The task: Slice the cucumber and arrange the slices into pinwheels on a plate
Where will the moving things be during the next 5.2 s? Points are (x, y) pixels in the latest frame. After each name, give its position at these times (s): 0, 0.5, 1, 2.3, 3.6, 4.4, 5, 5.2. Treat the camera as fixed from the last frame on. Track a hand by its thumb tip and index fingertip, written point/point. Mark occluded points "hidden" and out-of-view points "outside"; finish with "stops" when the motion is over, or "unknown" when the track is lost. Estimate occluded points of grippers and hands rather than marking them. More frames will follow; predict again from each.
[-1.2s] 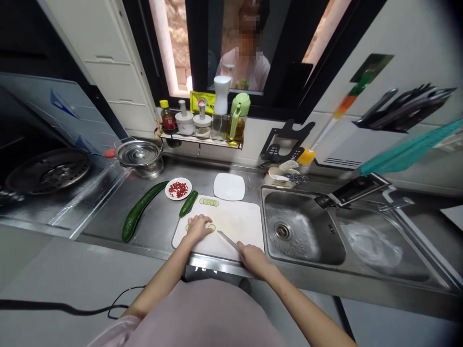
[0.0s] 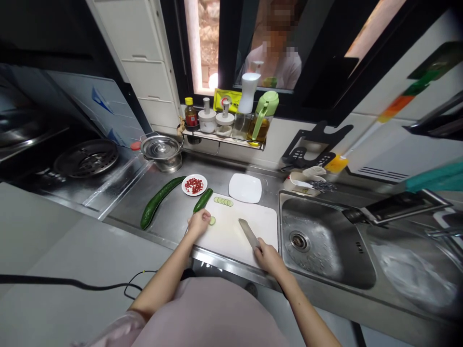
kitchen knife: (250, 235) (249, 234) (249, 234) (248, 235) (238, 237) (236, 236) stops
round cucumber slice: (212, 221) (203, 223) (203, 223) hidden hidden hidden hidden hidden
round cucumber slice: (230, 203) (230, 203) (230, 203) (230, 204) (224, 224) stops
left hand: (209, 219)/(210, 217) (199, 220)/(199, 220) (201, 219)/(202, 218) (227, 204)/(230, 204) (219, 220)/(221, 218) stops
right hand: (257, 248)/(256, 246) (256, 247)/(255, 244) (256, 248)/(255, 244) (257, 249)/(254, 245) (249, 250)/(246, 247) (248, 250)/(244, 245) (247, 247)/(242, 242) (246, 245)/(241, 240)

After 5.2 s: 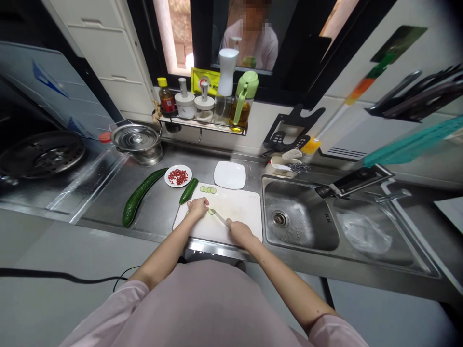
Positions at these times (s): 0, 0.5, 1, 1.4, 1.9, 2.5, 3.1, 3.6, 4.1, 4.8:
kitchen knife: (222, 219) (221, 218) (224, 220) (226, 224) (231, 221) (232, 216) stops
round cucumber slice: (211, 212) (211, 212) (211, 212) (212, 212) (212, 211) (212, 211) (213, 211) (212, 212) (194, 212) (189, 213)
left hand: (207, 208)/(208, 206) (207, 208)/(208, 206) (207, 208)/(208, 206) (207, 208)/(208, 206) (206, 208)/(208, 206) (208, 209)/(209, 207) (208, 210)/(211, 208) (208, 208)/(212, 209) (193, 211)/(193, 211) (185, 212)/(186, 211)
right hand: (234, 228)/(228, 224) (233, 227)/(228, 224) (236, 231)/(230, 227) (239, 236)/(234, 231) (240, 232)/(239, 230) (239, 226)/(238, 224) stops

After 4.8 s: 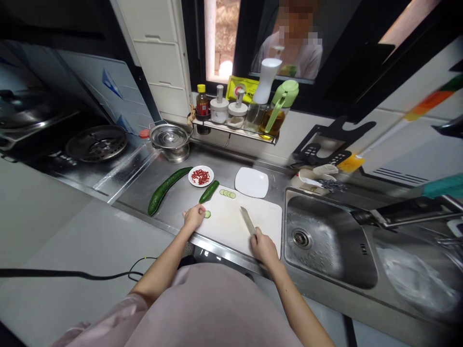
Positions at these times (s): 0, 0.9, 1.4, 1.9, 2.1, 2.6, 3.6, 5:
kitchen knife: (249, 223) (246, 223) (247, 224) (248, 223) (248, 223) (248, 224) (246, 225) (240, 230)
round cucumber slice: (233, 195) (233, 195) (233, 195) (235, 197) (234, 199) (231, 212) (230, 217) (229, 218)
left hand: (203, 213)/(204, 211) (213, 206)/(214, 204) (231, 198)/(232, 193) (233, 196)/(235, 196) (230, 196)/(233, 197) (228, 210)/(229, 209) (227, 215)/(227, 213) (226, 215)/(226, 213)
right hand: (255, 236)/(254, 234) (254, 237)/(252, 233) (255, 239)/(252, 234) (257, 239)/(253, 233) (257, 239)/(253, 233) (258, 239)/(253, 233) (255, 237)/(253, 235) (253, 245)/(249, 242)

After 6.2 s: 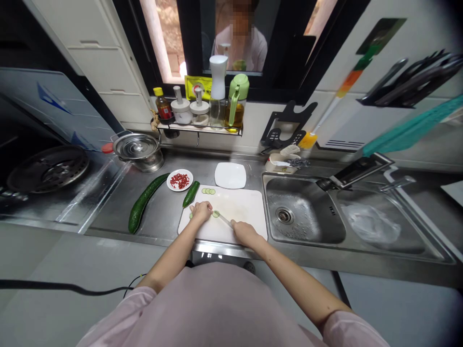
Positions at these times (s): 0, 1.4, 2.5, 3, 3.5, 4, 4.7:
kitchen knife: (226, 220) (230, 223) (238, 210) (236, 210) stops
round cucumber slice: (215, 214) (216, 214) (217, 213) (214, 212) (193, 214) (194, 215) hidden
left hand: (212, 211)/(210, 210) (211, 212)/(212, 210) (214, 212)/(215, 211) (211, 212)/(214, 211) (191, 214)/(190, 212) (190, 213)/(191, 210) (211, 192)/(212, 189)
right hand: (238, 229)/(233, 227) (243, 233)/(238, 230) (245, 220)/(245, 219) (243, 220)/(243, 219) stops

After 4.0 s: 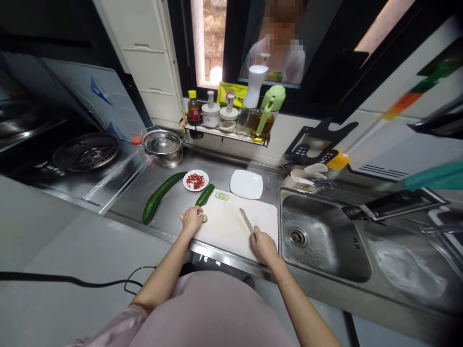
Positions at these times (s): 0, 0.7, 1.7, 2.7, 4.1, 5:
kitchen knife: (247, 222) (246, 222) (247, 223) (239, 232) (238, 230) (236, 228)
round cucumber slice: (226, 198) (227, 197) (227, 219) stops
left hand: (202, 215)/(203, 213) (225, 199)/(226, 195) (224, 215)/(226, 214) (223, 217)/(222, 214) stops
right hand: (254, 235)/(254, 233) (255, 237)/(253, 234) (255, 237)/(252, 233) (250, 244)/(247, 241) (250, 242)/(245, 239) (249, 240)/(243, 237)

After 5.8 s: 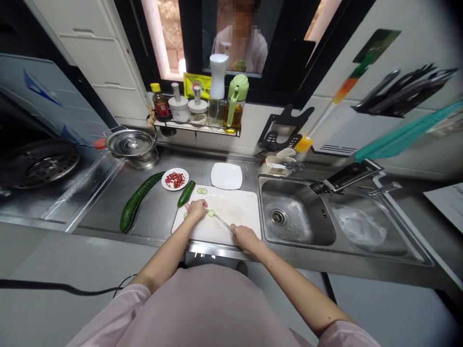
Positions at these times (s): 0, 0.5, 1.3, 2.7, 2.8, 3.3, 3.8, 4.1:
kitchen knife: (224, 224) (233, 217) (233, 212) (232, 213) (233, 213) (233, 214) (231, 214) (226, 219)
round cucumber slice: (211, 213) (212, 213) (194, 209) hidden hidden hidden (187, 215) (187, 215)
round cucumber slice: (204, 191) (204, 191) (204, 191) (205, 191) (205, 191) (211, 199) (213, 211) (211, 211)
left hand: (207, 210)/(206, 207) (208, 209)/(207, 209) (191, 208)/(192, 207) (203, 192)/(204, 189) (203, 192)/(205, 189) (208, 198)/(209, 195) (208, 209)/(209, 208) (206, 208)/(208, 207)
right hand: (237, 234)/(233, 231) (240, 229)/(240, 227) (239, 223)/(240, 221) (241, 224)/(239, 222) (241, 224)/(239, 222) (242, 224)/(239, 222) (240, 225)/(238, 223) (237, 229)/(234, 227)

